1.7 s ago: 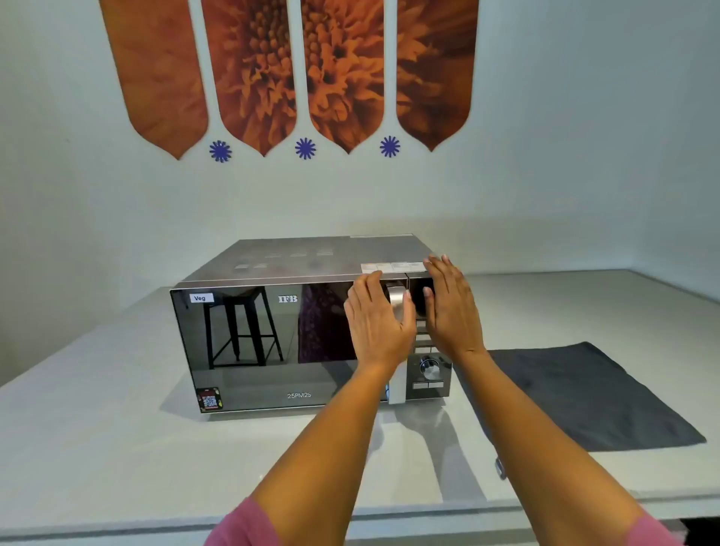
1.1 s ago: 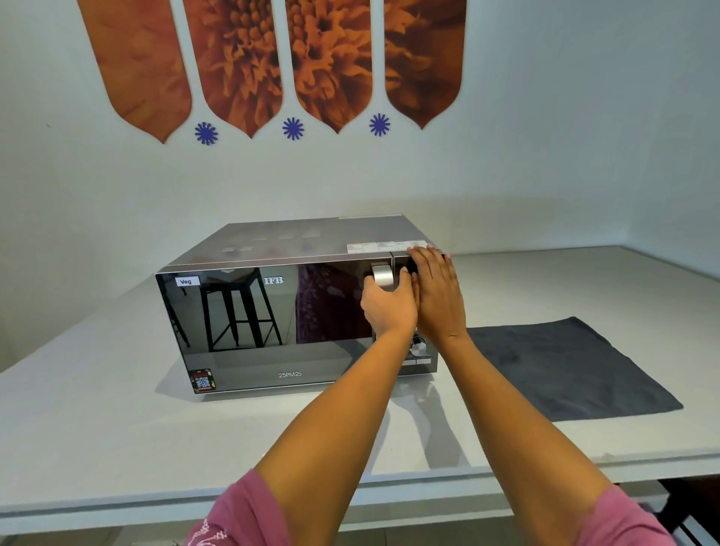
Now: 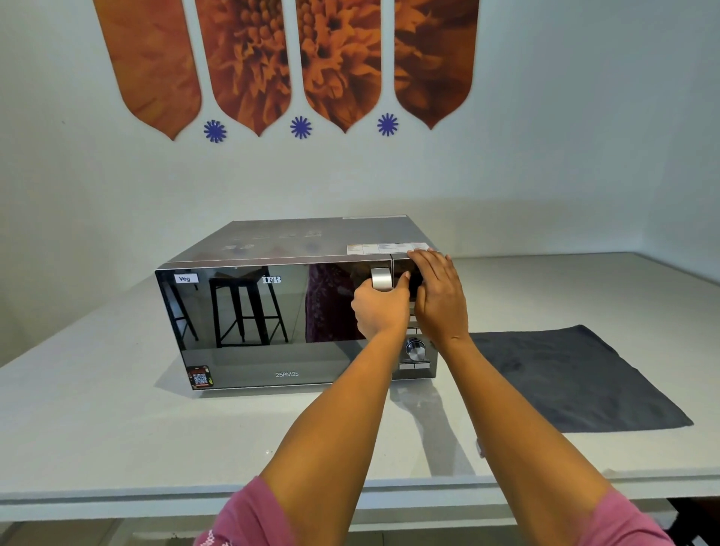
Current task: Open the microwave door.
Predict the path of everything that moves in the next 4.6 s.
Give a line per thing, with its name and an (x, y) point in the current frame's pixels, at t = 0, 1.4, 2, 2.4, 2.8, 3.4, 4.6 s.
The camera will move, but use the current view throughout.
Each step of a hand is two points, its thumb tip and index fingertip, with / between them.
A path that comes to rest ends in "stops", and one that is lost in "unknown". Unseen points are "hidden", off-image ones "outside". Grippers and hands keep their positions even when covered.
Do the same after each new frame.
microwave door with silver handle: (283, 328) (270, 355) (243, 388) (205, 418) (128, 446) (80, 438) (89, 405)
left hand: (406, 269)/(395, 287) (311, 233)/(293, 263) (263, 267)/(215, 267) (224, 277)/(192, 273) (182, 297)/(152, 276) (143, 306)/(113, 285) (232, 346)/(195, 312)
right hand: (425, 282)/(415, 253) (374, 276)/(355, 284) (278, 311)/(248, 324) (186, 345)/(153, 357) (65, 399)/(27, 391) outside (240, 425)/(228, 397)

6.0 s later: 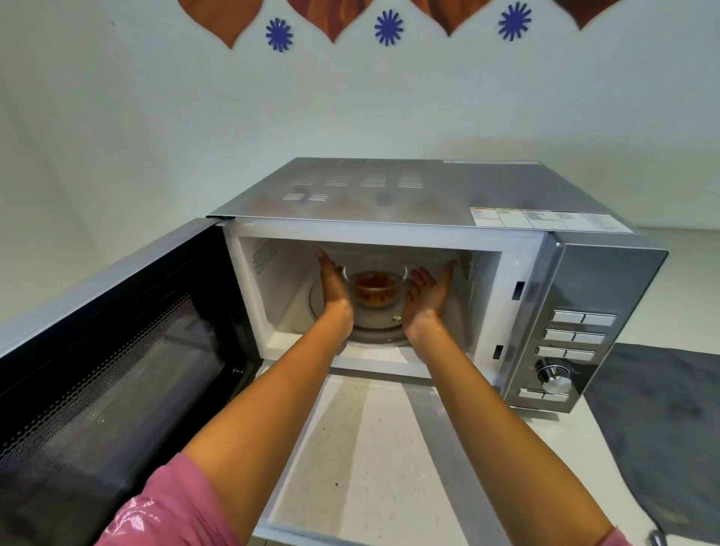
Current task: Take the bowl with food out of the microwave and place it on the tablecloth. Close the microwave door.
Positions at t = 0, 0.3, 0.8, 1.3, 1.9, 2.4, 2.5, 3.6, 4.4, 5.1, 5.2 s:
glass bowl with orange food: (375, 285) (379, 285) (384, 295) (409, 331) (510, 427) (683, 485) outside outside outside stops
left hand: (320, 253)/(336, 261) (330, 256)/(352, 262) (347, 264)/(363, 272) (361, 295)/(381, 303) (457, 395)/(481, 390) (613, 425)/(647, 435) (640, 430)/(683, 447) outside outside (637, 315)/(582, 249) (580, 306)/(520, 242)
right hand: (445, 261)/(415, 266) (431, 259)/(398, 259) (409, 278)/(388, 285) (440, 315)/(426, 313) (563, 425)/(534, 400) outside/(710, 458) outside outside outside (706, 357)/(689, 319) (639, 339)/(632, 300)

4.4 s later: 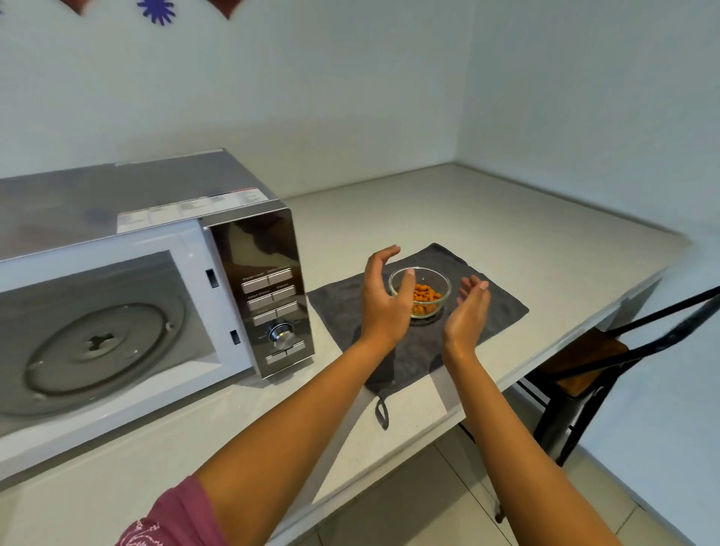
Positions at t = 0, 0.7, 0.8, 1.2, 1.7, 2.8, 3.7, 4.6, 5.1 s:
microwave door with silver handle: outside outside outside outside hidden outside outside (9, 398) (6, 393)
left hand: (409, 272)/(399, 251) (255, 271)/(198, 230) (203, 283)/(127, 242) outside unknown
right hand: (482, 286)/(468, 278) (330, 278)/(321, 254) (283, 285)/(276, 255) outside unknown

